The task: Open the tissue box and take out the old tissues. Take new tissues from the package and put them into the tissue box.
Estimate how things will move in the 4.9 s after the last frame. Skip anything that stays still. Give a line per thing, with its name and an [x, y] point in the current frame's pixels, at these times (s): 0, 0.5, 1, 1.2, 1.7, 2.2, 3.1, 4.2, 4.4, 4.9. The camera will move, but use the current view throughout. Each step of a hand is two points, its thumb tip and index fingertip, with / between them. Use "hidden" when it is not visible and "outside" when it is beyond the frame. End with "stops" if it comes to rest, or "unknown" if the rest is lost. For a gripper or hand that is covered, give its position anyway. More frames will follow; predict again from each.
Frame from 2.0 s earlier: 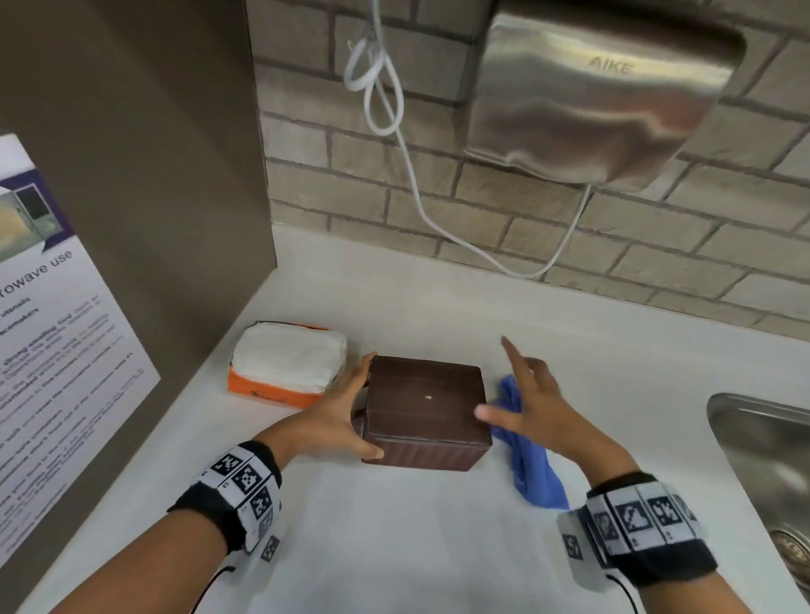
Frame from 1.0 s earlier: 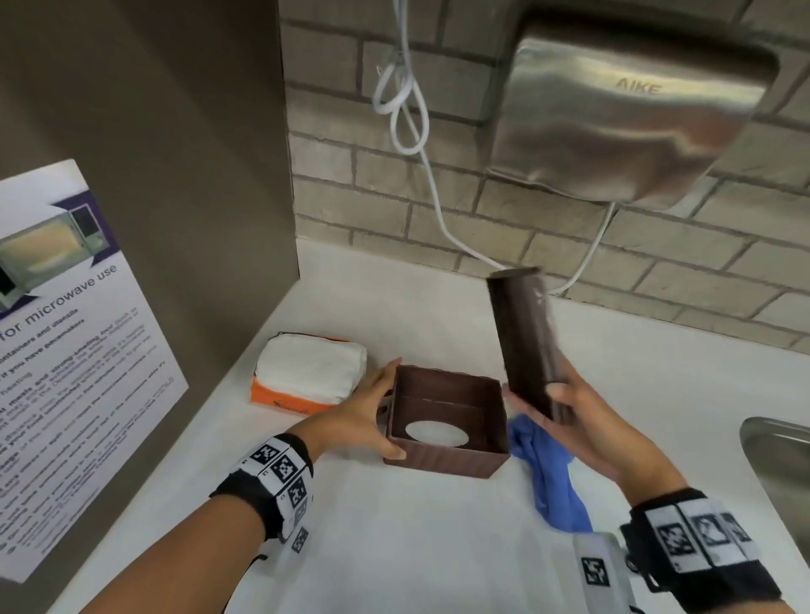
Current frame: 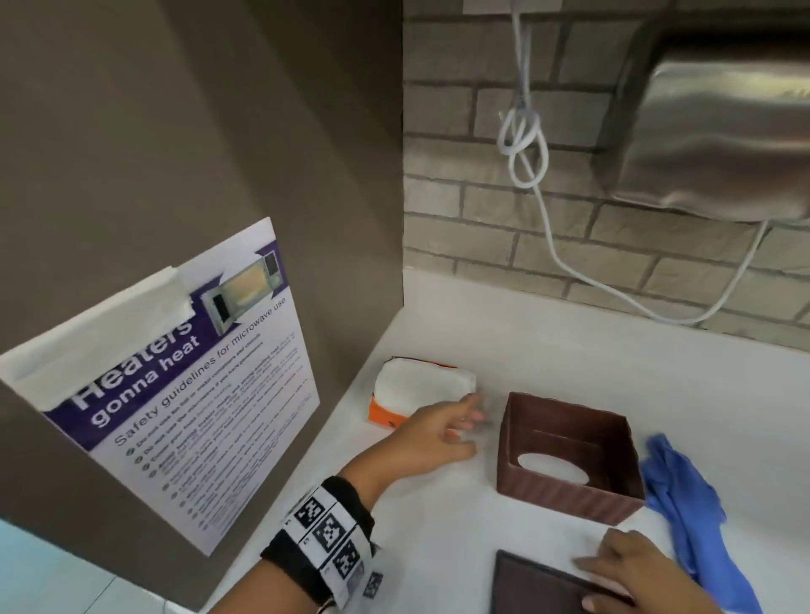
stack of white tissues: [421, 385] [423, 403] [423, 400] [420, 401] [415, 404] [418, 379] [552, 390] [605, 446] [587, 450] [558, 434]
orange tissue package: [405, 408] [405, 408] [405, 408] [405, 408] [405, 408] [405, 408] [405, 408] [405, 408] [405, 408] [424, 414]
left hand: [470, 443]/[476, 397] [420, 394]/[425, 398] [413, 410]/[412, 375] [411, 418]/[416, 377] [399, 412]/[413, 382] [397, 382]/[414, 345] [500, 356]/[479, 316] [548, 443]/[529, 409] [544, 451]/[535, 427] [418, 376]/[431, 377]

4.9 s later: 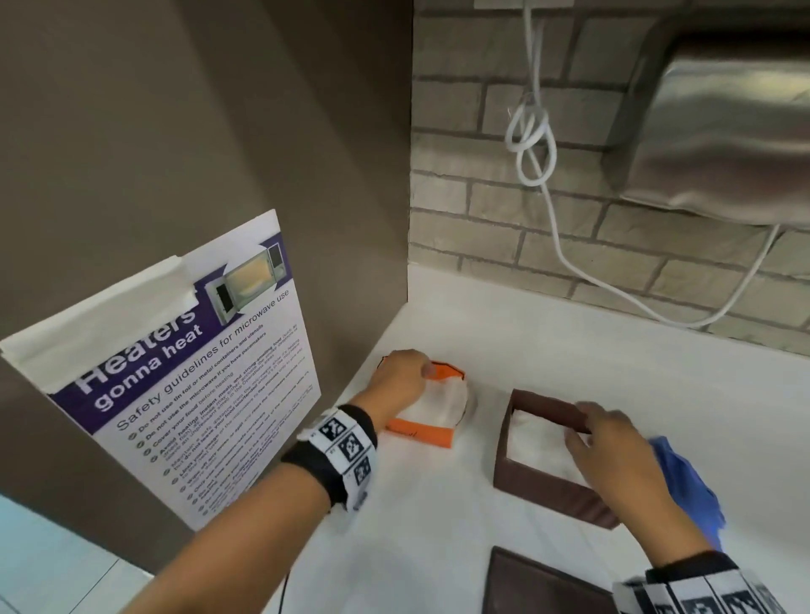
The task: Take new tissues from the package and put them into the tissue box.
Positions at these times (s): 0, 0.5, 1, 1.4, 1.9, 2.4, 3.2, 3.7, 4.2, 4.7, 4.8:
brown tissue box: [557, 460] [586, 454] stops
stack of white tissues: [434, 403] [443, 398] [433, 401] [434, 394] [433, 384] [437, 361] [445, 334] [440, 325] [482, 387] [501, 413] [504, 418]
orange tissue package: [424, 410] [418, 389] [412, 390] stops
left hand: [420, 372]/[433, 374] [435, 403]/[433, 401] [433, 428]/[442, 394] [436, 413]/[447, 381] [425, 396]/[434, 380] [430, 370]/[439, 350] [455, 330]/[456, 301] [446, 286]/[456, 283] [496, 335]/[492, 330] [503, 359]/[473, 343] [496, 366]/[464, 350]
right hand: [567, 431]/[575, 406] [432, 432]/[428, 414] [446, 419]/[457, 392] [438, 418]/[480, 371] [426, 419]/[459, 391] [436, 381]/[462, 360] [445, 361]/[481, 317] [519, 335]/[484, 338] [567, 343]/[489, 346] [508, 387]/[494, 369] [512, 382]/[500, 367]

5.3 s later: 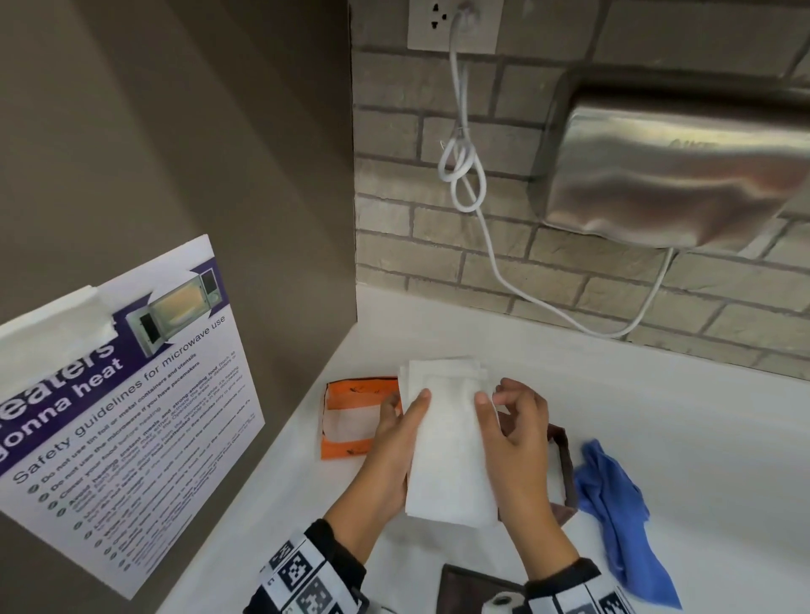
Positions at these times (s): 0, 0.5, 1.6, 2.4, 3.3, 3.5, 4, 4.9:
stack of white tissues: [449, 441] [460, 458] [458, 468] [499, 445] [497, 455] [496, 460] [492, 391] [467, 441]
orange tissue package: [358, 417] [358, 417] [358, 417] [376, 415] [366, 414] [362, 418] stops
single white tissue: [351, 424] [351, 424] [351, 424] [377, 421] [360, 425] [355, 425] [410, 343] hidden
left hand: [429, 391]/[416, 385] [445, 405]/[427, 392] [447, 417]/[428, 394] [380, 396]/[383, 400] [366, 415]/[376, 423] [359, 423]/[355, 424] [431, 357]/[423, 354] [469, 390]/[471, 378]
right hand: [481, 398]/[486, 404] [486, 389]/[491, 395] [469, 414]/[477, 404] [509, 417]/[502, 419] [510, 429]/[499, 414] [508, 431]/[499, 423] [516, 367]/[479, 344] [513, 369]/[474, 383]

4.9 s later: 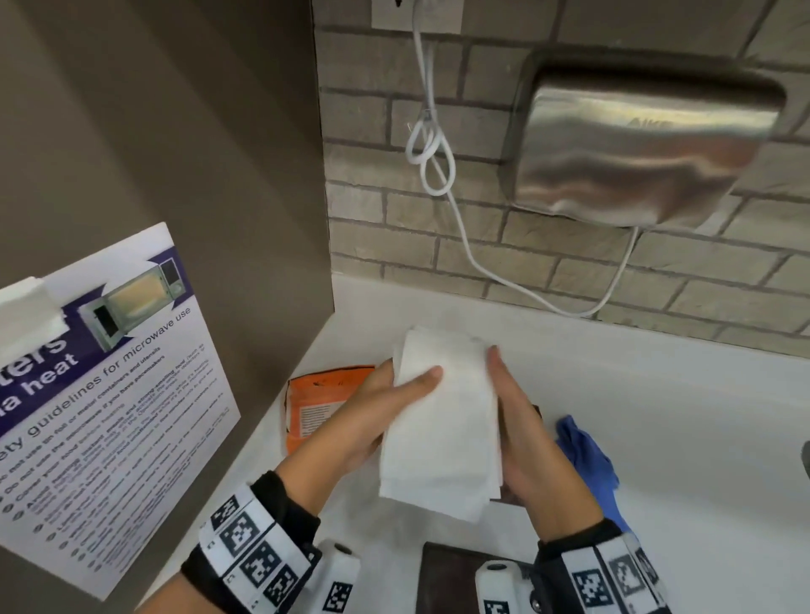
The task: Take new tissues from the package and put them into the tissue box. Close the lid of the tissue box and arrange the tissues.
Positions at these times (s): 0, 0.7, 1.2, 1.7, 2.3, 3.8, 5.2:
flat brown box lid: [462, 580] [462, 580] [462, 580] [462, 580] [462, 580] [462, 580] [497, 595]
stack of white tissues: [442, 422] [483, 462] [475, 444] [472, 448] [494, 431] stops
left hand: [442, 371]/[445, 360] [442, 435]/[456, 422] [412, 410]/[403, 397] [416, 413]/[415, 409] [447, 406]/[452, 391] [455, 437]/[473, 400] outside/[449, 586]
right hand: [484, 349]/[448, 365] [517, 432]/[520, 437] [514, 426]/[526, 409] [511, 429]/[524, 413] [536, 421]/[535, 418] [527, 458]/[506, 422] outside

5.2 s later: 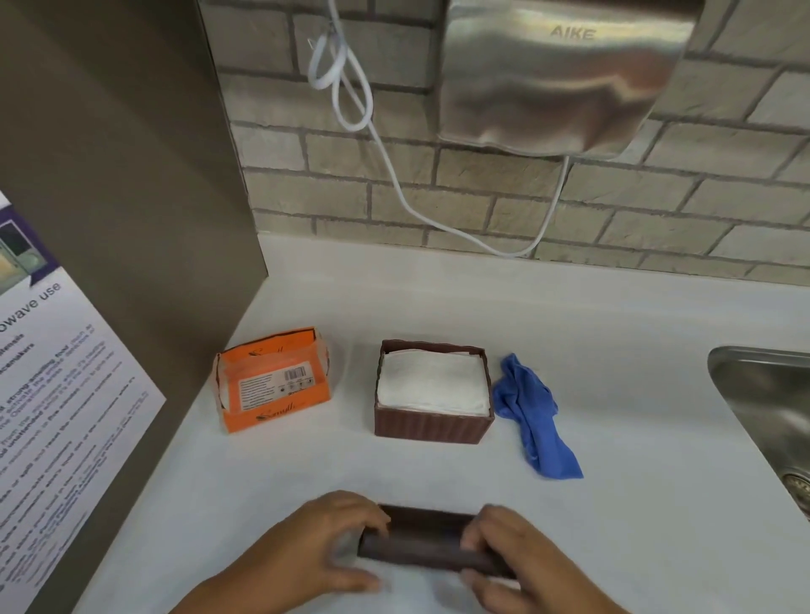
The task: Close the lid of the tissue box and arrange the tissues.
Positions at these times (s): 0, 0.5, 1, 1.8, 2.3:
brown tissue box: [433, 399] [433, 399] [437, 412] [439, 398] [441, 353]
flat brown box lid: [433, 538] [430, 381] [436, 374] [433, 374] [437, 415]
left hand: [392, 573]/[402, 530] [379, 361]/[384, 364] [393, 348]/[386, 357] [400, 351]/[398, 358] [420, 412]/[375, 338]
right hand: [460, 560]/[469, 567] [476, 375]/[474, 367] [484, 362]/[491, 368] [468, 354]/[464, 378] [510, 357]/[471, 377]

